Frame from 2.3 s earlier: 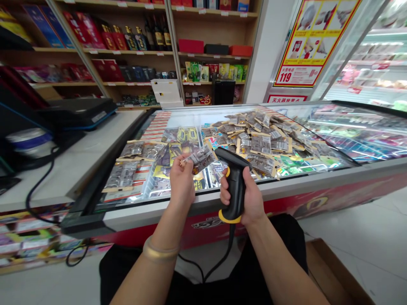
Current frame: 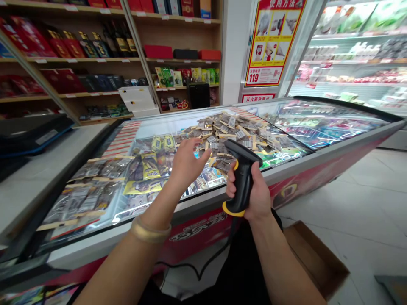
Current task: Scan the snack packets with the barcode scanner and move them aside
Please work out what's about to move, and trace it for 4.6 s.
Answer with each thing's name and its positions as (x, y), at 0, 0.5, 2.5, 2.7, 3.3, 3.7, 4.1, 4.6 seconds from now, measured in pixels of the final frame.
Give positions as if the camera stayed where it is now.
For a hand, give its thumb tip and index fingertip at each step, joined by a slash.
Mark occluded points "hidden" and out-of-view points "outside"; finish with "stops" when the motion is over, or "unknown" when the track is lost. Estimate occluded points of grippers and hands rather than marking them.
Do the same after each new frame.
black and yellow barcode scanner: (242, 175) (268, 173) (148, 190) (135, 193) (147, 190) (226, 178) (265, 180) (265, 182)
clear snack packet with tan edges: hidden (227, 140) hidden (72, 185) (58, 186) stops
clear snack packet with tan edges: hidden hidden hidden hidden hidden hidden (218, 149) (208, 148)
left hand: (208, 150)/(201, 143) (231, 146)/(223, 137) unknown
right hand: (254, 159)/(234, 168) (282, 159)/(261, 166) (134, 170)/(144, 183) (121, 171)/(129, 186) (139, 169)/(143, 183) (232, 161)/(217, 170) (274, 164)/(254, 172) (275, 166)/(253, 174)

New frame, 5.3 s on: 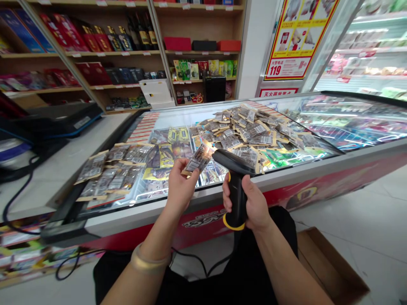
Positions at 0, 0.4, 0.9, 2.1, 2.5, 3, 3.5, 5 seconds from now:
black and yellow barcode scanner: (237, 186) (230, 185) (180, 182) (286, 179) (299, 186) (294, 188) (264, 188) (169, 184)
clear snack packet with tan edges: (198, 158) (191, 158) (125, 165) hidden hidden hidden hidden hidden
clear snack packet with tan edges: (247, 157) (247, 157) (247, 157) (247, 157) (245, 158) (233, 153) (227, 158) (99, 168)
left hand: (199, 170)/(191, 166) (188, 169)/(179, 155) (127, 176)/(126, 166) (238, 164)/(236, 145) (241, 165)/(242, 147) (235, 158)/(229, 153) (230, 162)/(224, 158) (107, 163)/(103, 154)
right hand: (245, 173)/(226, 181) (238, 172)/(220, 178) (182, 165)/(173, 176) (305, 166)/(277, 170) (316, 173)/(289, 177) (310, 176)/(281, 179) (277, 176)/(250, 181) (174, 166)/(166, 179)

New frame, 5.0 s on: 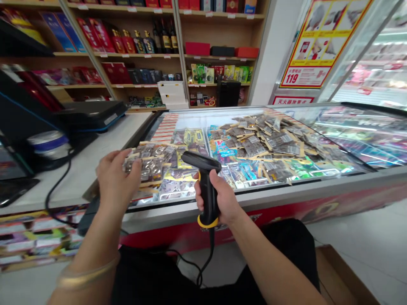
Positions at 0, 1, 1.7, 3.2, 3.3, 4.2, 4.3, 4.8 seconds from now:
black and yellow barcode scanner: (206, 186) (333, 194) (334, 193) (195, 161) (182, 160) (264, 173) (294, 184) (324, 198)
clear snack packet with tan edges: (278, 170) (278, 162) (281, 156) (123, 133) hidden hidden hidden hidden
clear snack packet with tan edges: hidden hidden hidden (270, 172) (270, 172) (279, 169) (280, 168) (284, 167)
left hand: (140, 159)/(135, 150) (277, 171)/(271, 155) (278, 163)/(270, 157) (124, 134)/(115, 124) unknown
right hand: (215, 169)/(200, 180) (355, 184)/(320, 184) (357, 182)/(314, 183) (197, 136)/(186, 154) (182, 134)/(173, 152) (278, 161)/(251, 165) (313, 173)/(282, 175) (347, 190)/(311, 188)

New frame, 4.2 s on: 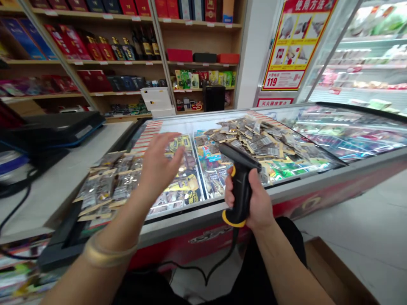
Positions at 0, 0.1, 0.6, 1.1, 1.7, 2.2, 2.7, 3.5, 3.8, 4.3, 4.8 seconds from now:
black and yellow barcode scanner: (240, 182) (270, 190) (301, 199) (293, 202) (287, 199) (211, 172) (166, 171) (287, 179) (292, 179) (291, 179) (287, 180)
clear snack packet with tan edges: (259, 174) (260, 173) (264, 171) (257, 166) (253, 164) (130, 141) hidden hidden hidden hidden hidden
clear snack packet with tan edges: hidden hidden hidden hidden hidden hidden hidden (236, 151) (236, 151) (233, 149) (224, 145)
left hand: (181, 148)/(180, 137) (220, 157)/(218, 146) (253, 179)/(251, 166) (248, 172)/(246, 162) (248, 172)/(245, 162) (132, 143)/(129, 131) unknown
right hand: (252, 169)/(229, 174) (286, 178)/(260, 181) (319, 190)/(290, 190) (308, 190)/(280, 192) (305, 187)/(277, 191) (215, 147)/(199, 164) (162, 148)/(158, 166) (301, 164)/(278, 171) (306, 163)/(282, 171) (304, 163)/(282, 171) (303, 166)/(279, 171)

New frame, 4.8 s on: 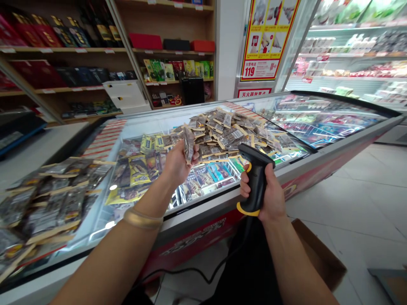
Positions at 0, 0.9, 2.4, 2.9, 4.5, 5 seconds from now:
black and yellow barcode scanner: (255, 179) (235, 180) (93, 197) (157, 181) (205, 170) (205, 170)
clear snack packet with tan edges: (188, 145) (192, 154) (23, 197) (17, 188) stops
left hand: (188, 135)/(197, 135) (201, 145)/(205, 155) (71, 205)/(55, 184) (67, 189)/(47, 167) (177, 153)/(183, 150) (178, 152)/(183, 151)
right hand: (269, 162)/(248, 169) (246, 165)/(226, 173) (85, 168)/(87, 190) (158, 155)/(152, 172) (210, 152)/(198, 164) (211, 153)/(199, 164)

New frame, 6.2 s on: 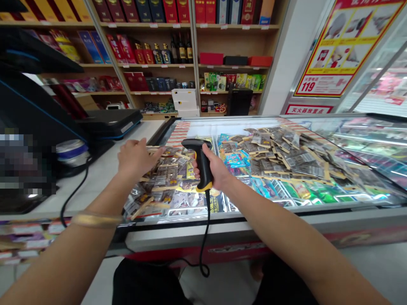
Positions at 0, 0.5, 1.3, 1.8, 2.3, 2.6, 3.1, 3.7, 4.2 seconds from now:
black and yellow barcode scanner: (202, 163) (289, 154) (296, 156) (276, 172) (275, 173) (274, 173) (264, 168) (197, 167) (207, 163)
clear snack packet with tan edges: hidden hidden (252, 140) (223, 150) (232, 152) (232, 153) (219, 143) (165, 156) (166, 155)
left hand: (163, 148)/(149, 143) (238, 143)/(230, 138) (252, 138)/(248, 142) (214, 147)/(213, 150) (229, 153)/(221, 152) (231, 157)/(222, 155) (215, 148)/(210, 139) (167, 167)/(165, 154) (163, 156)/(159, 141)
right hand: (203, 139)/(194, 155) (301, 136)/(279, 148) (310, 140)/(288, 150) (286, 155)/(263, 165) (284, 157)/(262, 166) (283, 156)/(263, 167) (271, 150)/(253, 162) (197, 145)/(189, 161) (210, 142)/(199, 156)

